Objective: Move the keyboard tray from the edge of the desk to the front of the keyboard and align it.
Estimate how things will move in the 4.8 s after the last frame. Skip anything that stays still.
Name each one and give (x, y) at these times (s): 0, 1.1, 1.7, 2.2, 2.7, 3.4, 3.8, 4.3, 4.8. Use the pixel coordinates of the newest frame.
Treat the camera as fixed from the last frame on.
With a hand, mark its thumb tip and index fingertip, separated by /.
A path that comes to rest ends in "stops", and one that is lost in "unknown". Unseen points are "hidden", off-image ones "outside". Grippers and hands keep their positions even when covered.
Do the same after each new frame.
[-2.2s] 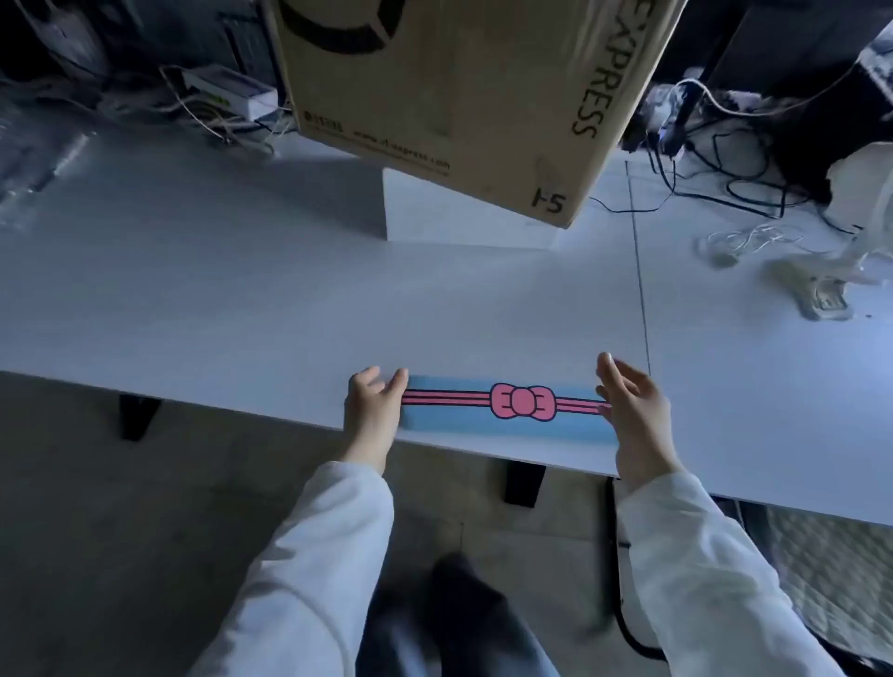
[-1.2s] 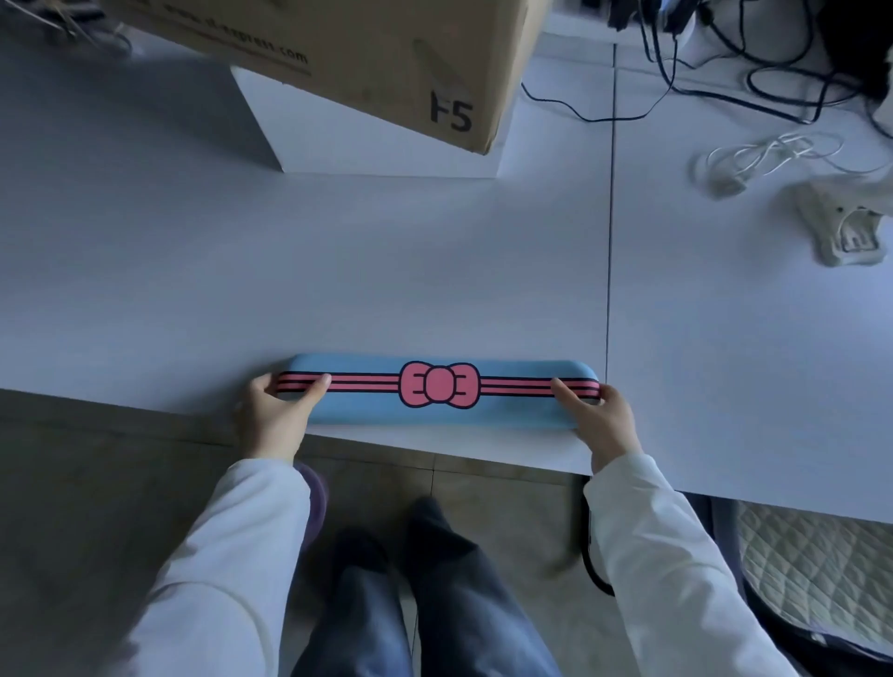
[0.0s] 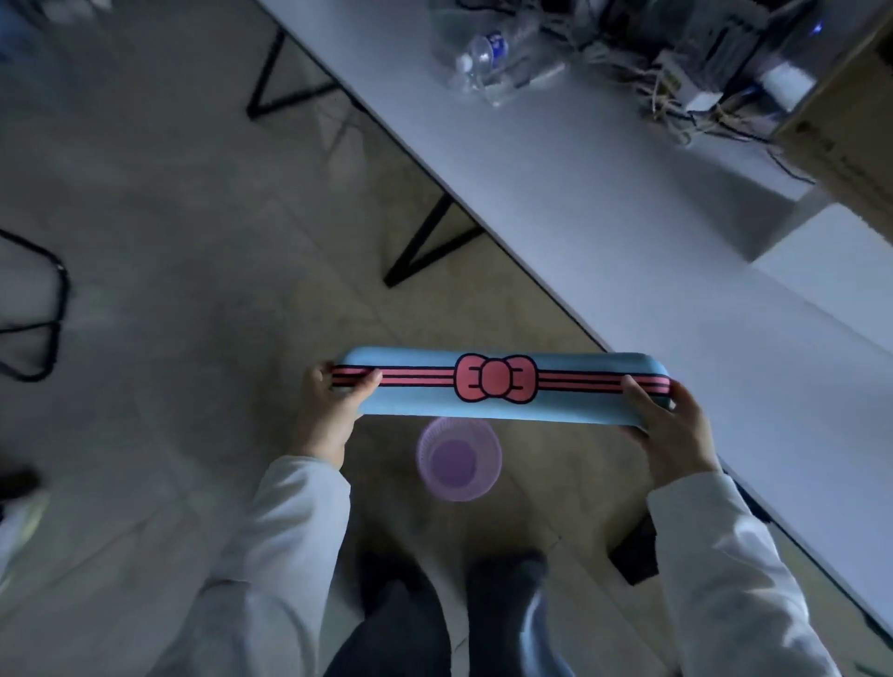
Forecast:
blue wrist rest with pink bow: (497, 384) (187, 186) (108, 69) (99, 25) outside outside outside outside outside
left hand: (378, 368)/(355, 365) (70, 204)/(54, 221) (3, 81)/outside (9, 23)/(3, 39) outside outside outside outside outside
right hand: (624, 378)/(629, 373) (289, 144)/(305, 145) (198, 38)/(219, 43) (184, 10)/(205, 17) outside outside outside outside outside

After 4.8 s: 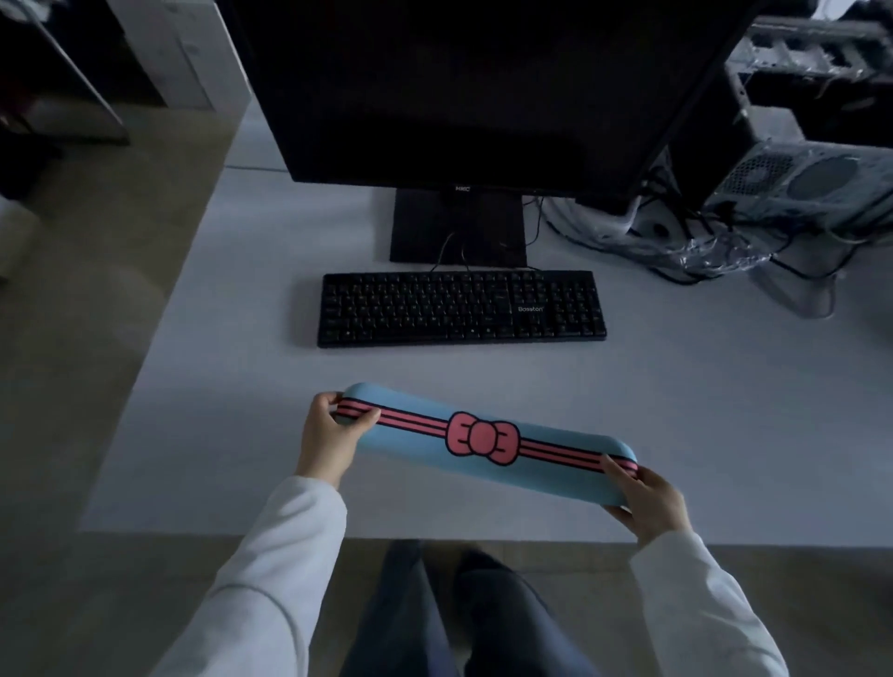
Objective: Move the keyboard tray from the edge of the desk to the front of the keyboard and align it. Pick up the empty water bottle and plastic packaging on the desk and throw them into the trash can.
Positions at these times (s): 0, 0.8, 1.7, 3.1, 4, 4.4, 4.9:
blue wrist rest with pink bow: (483, 442) (460, 447) (458, 438) (474, 413) (468, 406) stops
left hand: (377, 408)/(347, 396) (355, 375)/(330, 360) (359, 402)/(337, 385) (469, 408)/(451, 379) (376, 394)/(366, 385) (610, 411)/(601, 402) outside/(880, 474)
right hand: (601, 458)/(605, 462) (584, 485)/(611, 496) (573, 467)/(583, 466) (482, 406)/(481, 380) (653, 440)/(681, 422) (812, 502)/(832, 488) outside

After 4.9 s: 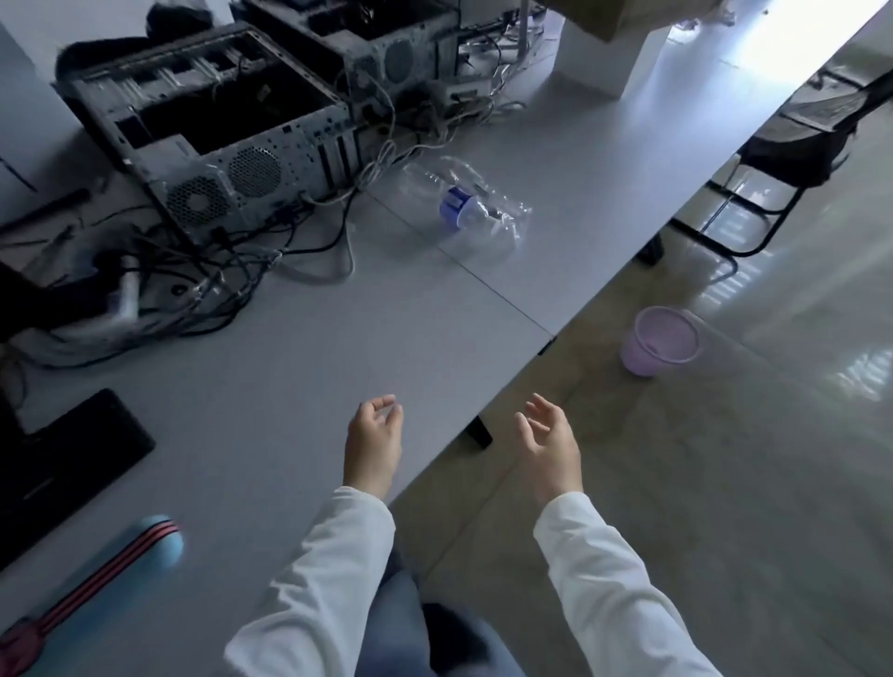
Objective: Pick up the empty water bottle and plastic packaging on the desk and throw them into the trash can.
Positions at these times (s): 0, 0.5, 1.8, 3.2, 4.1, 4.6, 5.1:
empty water bottle with blue label: (453, 204) (453, 204) (453, 204) (538, 202) (809, 246) (784, 248) (704, 298)
clear plastic packaging: (488, 200) (488, 200) (488, 200) (593, 202) (853, 289) (834, 286) (734, 328)
left hand: (391, 406)/(388, 401) (449, 281)/(440, 284) (448, 186)/(422, 213) (532, 188)/(517, 200) (815, 227)/(793, 232) (790, 229)/(766, 238) (704, 285)/(693, 291)
right hand: (517, 413)/(530, 393) (563, 276)/(573, 267) (467, 190)/(487, 182) (587, 183)/(589, 189) (869, 261)/(865, 271) (844, 265)/(850, 269) (737, 308)/(732, 316)

